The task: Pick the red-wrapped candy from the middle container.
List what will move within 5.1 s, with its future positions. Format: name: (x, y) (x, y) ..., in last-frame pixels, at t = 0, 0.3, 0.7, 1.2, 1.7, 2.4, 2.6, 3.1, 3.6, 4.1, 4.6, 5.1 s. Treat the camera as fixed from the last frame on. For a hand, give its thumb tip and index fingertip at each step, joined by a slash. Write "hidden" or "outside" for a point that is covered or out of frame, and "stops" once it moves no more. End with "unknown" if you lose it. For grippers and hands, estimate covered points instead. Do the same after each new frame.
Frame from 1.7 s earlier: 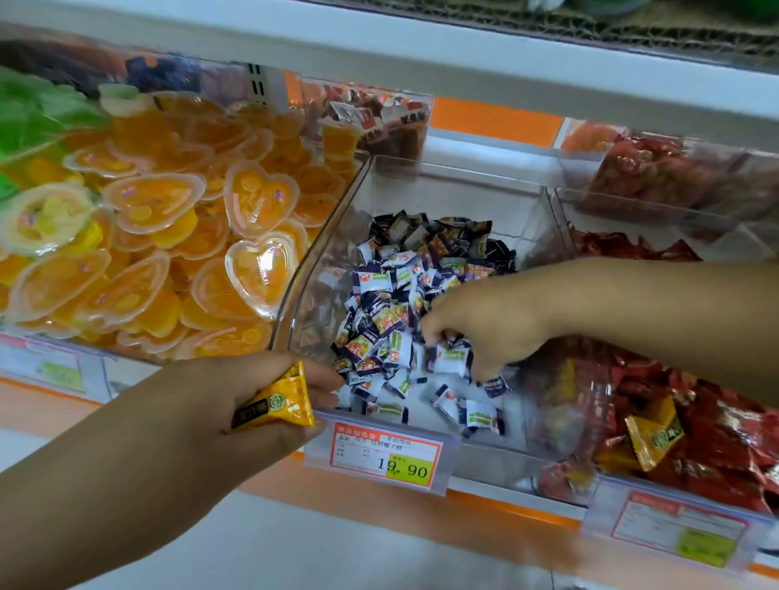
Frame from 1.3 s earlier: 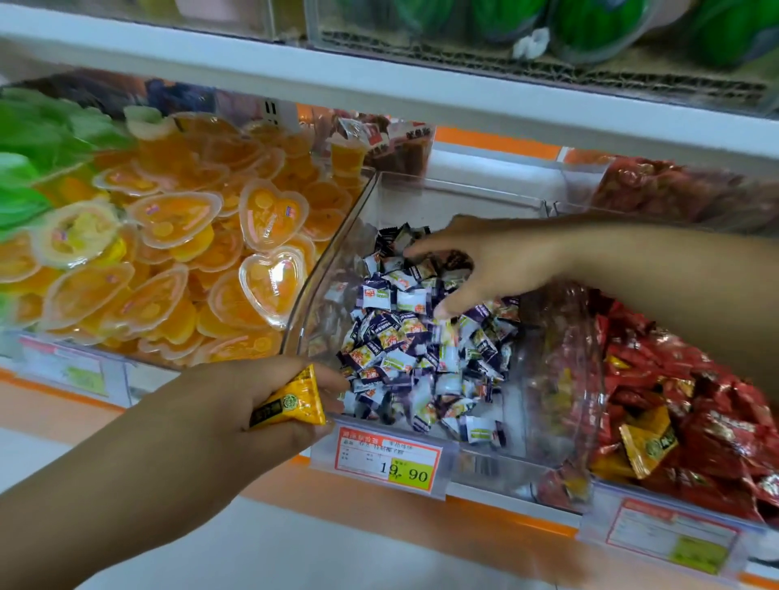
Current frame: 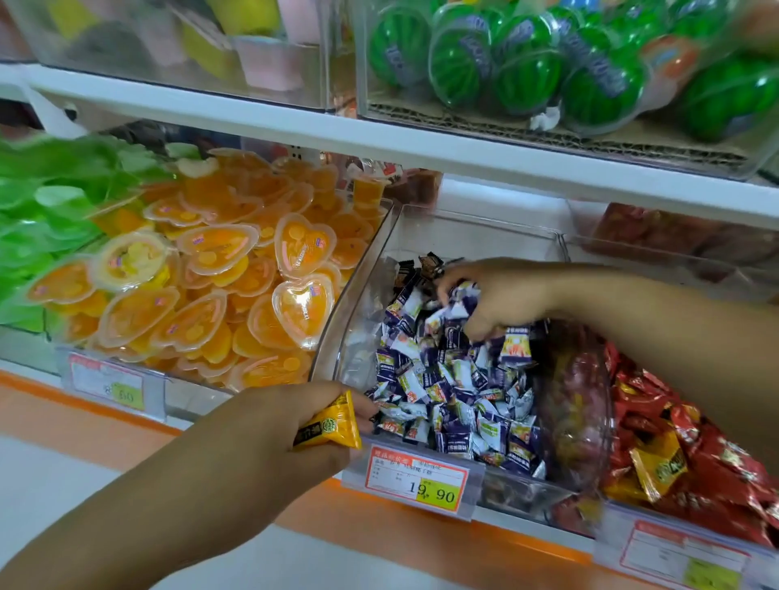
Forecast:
yellow-wrapped candy: (330, 425) (329, 423) (330, 423) (333, 421) (336, 417) (333, 419) (334, 416) (325, 412) (338, 404) (465, 376) outside (700, 371)
left hand: (361, 439)/(388, 417) (366, 443)/(388, 403) (358, 444)/(393, 404) (364, 438)/(394, 392) (365, 431)/(388, 405) (361, 433)/(387, 406) (360, 430)/(381, 408) (354, 431)/(376, 400) (367, 418)/(355, 409) (510, 388)/(470, 393) outside (742, 394)/(706, 397)
right hand: (468, 336)/(439, 304) (431, 305)/(429, 267) unknown

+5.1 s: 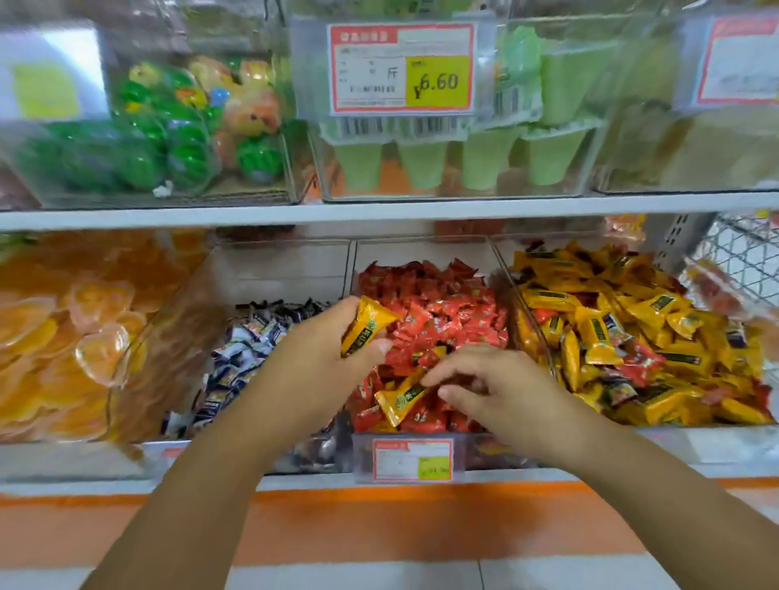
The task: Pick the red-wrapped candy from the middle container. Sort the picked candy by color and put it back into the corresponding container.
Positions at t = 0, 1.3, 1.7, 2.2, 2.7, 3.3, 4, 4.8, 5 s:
yellow-wrapped candy: (365, 325) (293, 331) (294, 333) (330, 328) (572, 305) hidden hidden hidden hidden
yellow-wrapped candy: (403, 397) (302, 312) (305, 318) (343, 313) (583, 295) hidden hidden hidden hidden
yellow-wrapped candy: hidden hidden (401, 365) (426, 346) (666, 295) hidden hidden hidden hidden
yellow-wrapped candy: hidden (357, 374) (357, 374) (357, 374) (357, 374) (357, 374) (357, 374) (362, 313) (315, 322)
left hand: (393, 333)/(374, 342) (336, 320)/(319, 357) (335, 322)/(321, 352) (373, 323)/(347, 342) (593, 310)/(585, 264) (569, 311)/(548, 247) (343, 373)/(342, 323) (369, 334)/(368, 331) (332, 325)/(331, 335)
right hand: (434, 387)/(412, 381) (383, 400)/(367, 361) (400, 372)/(380, 350) (434, 348)/(420, 326) (675, 307)/(675, 279) (667, 281)/(648, 251) (357, 379)/(353, 361) (408, 324)/(395, 320) (413, 366)/(401, 340)

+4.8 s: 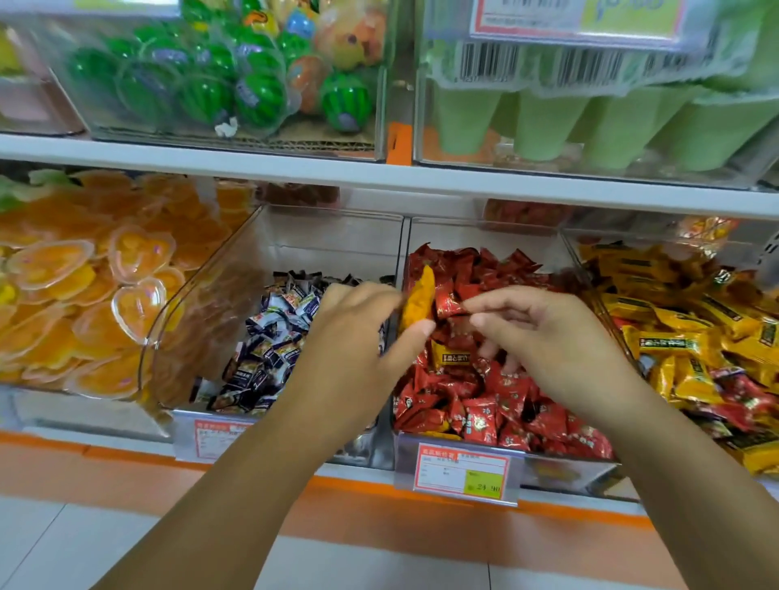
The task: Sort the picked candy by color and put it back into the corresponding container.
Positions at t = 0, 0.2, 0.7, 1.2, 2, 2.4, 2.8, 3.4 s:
yellow-wrapped candy: (419, 299) (368, 302) (388, 327) (375, 316) (345, 318) (338, 309) (368, 324) (320, 302)
yellow-wrapped candy: (450, 358) (450, 358) (461, 330) (424, 301) (380, 302) (370, 302) hidden hidden
yellow-wrapped candy: (441, 435) (441, 435) (441, 435) (441, 435) (441, 435) (419, 427) (417, 321) (352, 302)
left hand: (433, 326)/(428, 320) (391, 309)/(389, 321) (435, 333)/(410, 345) (422, 313)/(404, 338) (386, 305)/(377, 329) (382, 292)/(383, 320) (437, 330)/(426, 320) (374, 325)/(378, 331)
right hand: (473, 319)/(460, 312) (466, 364)/(455, 334) (457, 348)/(450, 321) (451, 364)/(434, 331) (429, 438)/(418, 439) (430, 433)/(401, 415) (429, 349)/(433, 301) (409, 412)/(405, 398)

